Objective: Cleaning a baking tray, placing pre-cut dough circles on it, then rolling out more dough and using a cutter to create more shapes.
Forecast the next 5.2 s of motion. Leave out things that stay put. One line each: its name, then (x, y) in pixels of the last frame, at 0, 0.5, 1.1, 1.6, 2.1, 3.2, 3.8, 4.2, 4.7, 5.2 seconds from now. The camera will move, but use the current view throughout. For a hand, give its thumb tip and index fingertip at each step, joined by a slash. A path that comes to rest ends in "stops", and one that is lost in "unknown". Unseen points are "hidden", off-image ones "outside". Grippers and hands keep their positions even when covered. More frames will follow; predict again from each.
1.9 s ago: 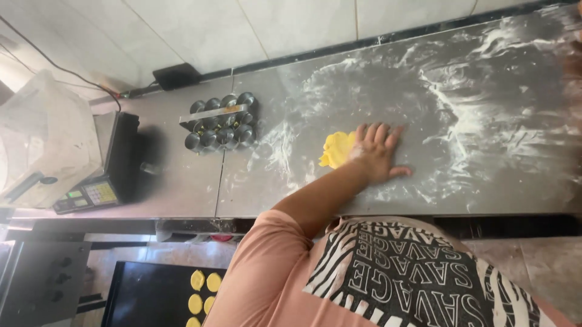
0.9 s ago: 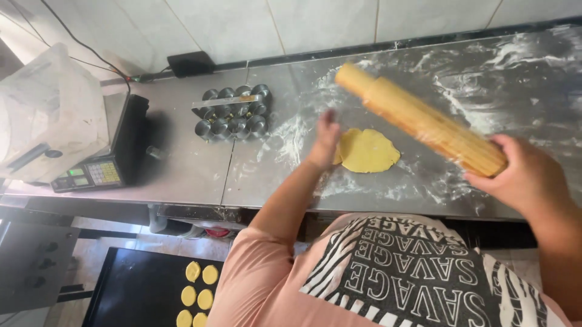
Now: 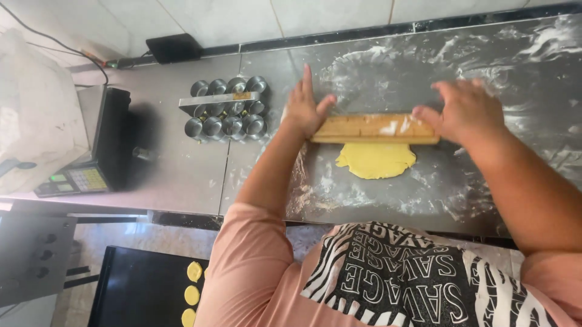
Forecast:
wooden rolling pin: (375, 128) (379, 163) (428, 142) outside (549, 108) (561, 108) (548, 113) (555, 105) (553, 101) (546, 104)
piece of yellow dough: (376, 153) (372, 152) (376, 162) (377, 150) (383, 164) (389, 192) (397, 199) (431, 212) (421, 145) (403, 158)
left hand: (335, 94)/(306, 65) (343, 174)/(314, 128) (343, 135)/(316, 111) (376, 135)/(368, 116) (399, 126)/(382, 111) (422, 198)/(403, 160) (373, 190)/(341, 164) (419, 194)/(387, 171) (402, 142)/(410, 121) (397, 143)/(377, 119)
right hand: (413, 110)/(436, 89) (408, 193)/(437, 140) (475, 189)/(506, 178) (552, 192)/(550, 185) (529, 193)/(540, 188) (535, 192)/(546, 200) (533, 196)/(543, 188) (532, 192)/(541, 184) (546, 184)/(560, 187) (544, 185)/(561, 182)

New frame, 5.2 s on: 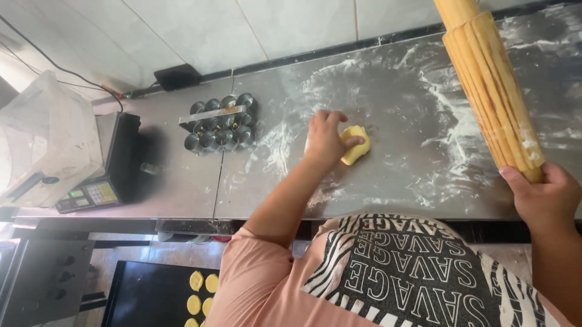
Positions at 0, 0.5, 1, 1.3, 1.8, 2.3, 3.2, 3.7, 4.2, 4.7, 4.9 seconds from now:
wooden rolling pin: (496, 95) (494, 94) (492, 96) (491, 102) (462, 112) (402, 115) (352, 124) (354, 125) (358, 153) (356, 150) (356, 162)
piece of yellow dough: (355, 145) (361, 141) (353, 127) (348, 128) (343, 145) (343, 145) (340, 136) (340, 136) (339, 137) (348, 141) (346, 142)
left hand: (363, 140)/(345, 121) (377, 152)/(361, 133) (358, 113)/(357, 108) (385, 144)/(367, 109) (327, 98)/(323, 90) (331, 141)/(320, 129) (308, 112)/(289, 85) (317, 111)/(294, 84) (325, 186)/(299, 145) (305, 122)/(275, 99) (313, 144)/(287, 114)
right hand: (505, 169)/(523, 166) (504, 168)/(522, 163) (503, 168)/(521, 163) (505, 172)/(523, 166) (488, 174)/(509, 165) (445, 165)/(463, 142) (402, 98)/(411, 76) (397, 100)/(415, 78) (402, 175)/(423, 126) (401, 125)/(418, 104) (405, 157)/(416, 136)

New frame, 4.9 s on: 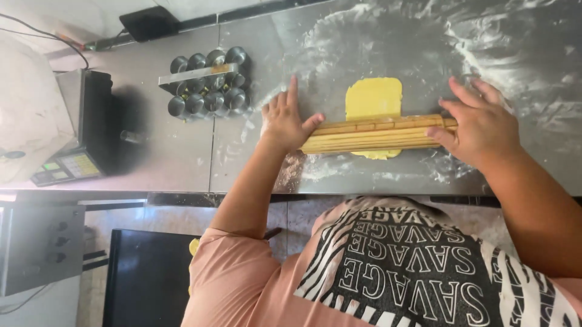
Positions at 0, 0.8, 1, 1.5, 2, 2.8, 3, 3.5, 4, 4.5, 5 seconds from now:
wooden rolling pin: (373, 134) (382, 94) (376, 95) (379, 110) (385, 146) (386, 157) (386, 151) (380, 95) (375, 65) outside (547, 33)
piece of yellow dough: (374, 117) (378, 135) (377, 133) (379, 123) (378, 125) (382, 130) (380, 128) (378, 130) (373, 123) stops
left hand: (324, 113)/(293, 76) (336, 127)/(318, 81) (312, 50)/(279, 29) (326, 72)/(293, 53) (343, 152)/(313, 110) (332, 178)/(304, 145) (336, 183)/(303, 132) (330, 64)/(298, 32) (338, 53)/(338, 43) (354, 73)/(355, 52) (372, 85)/(358, 73)
right hand: (430, 130)/(443, 104) (437, 110)/(450, 72) (426, 46)/(444, 35) (433, 68)/(449, 49) (430, 155)/(446, 119) (444, 176)/(459, 133) (435, 169)/(457, 124) (430, 57)/(451, 37) (416, 63)/(418, 46) (458, 65)/(491, 23) (542, 58)/(517, 48)

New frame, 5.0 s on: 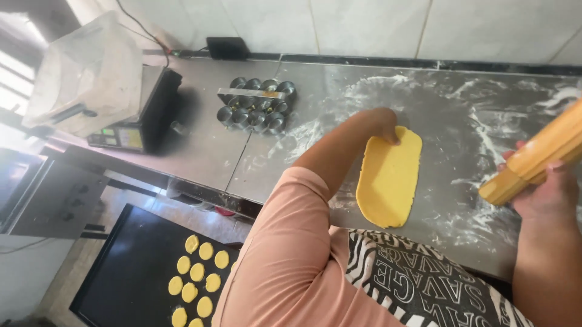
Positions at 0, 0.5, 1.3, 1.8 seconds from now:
wooden rolling pin: (559, 141) (561, 136) (559, 109) (546, 109)
left hand: (398, 146)/(388, 133) (397, 165)/(407, 154) (350, 168)/(339, 142) (367, 163)/(355, 138)
right hand: (552, 160)/(533, 147) (549, 156)/(539, 141) (532, 157)/(525, 143) (521, 172)/(532, 155)

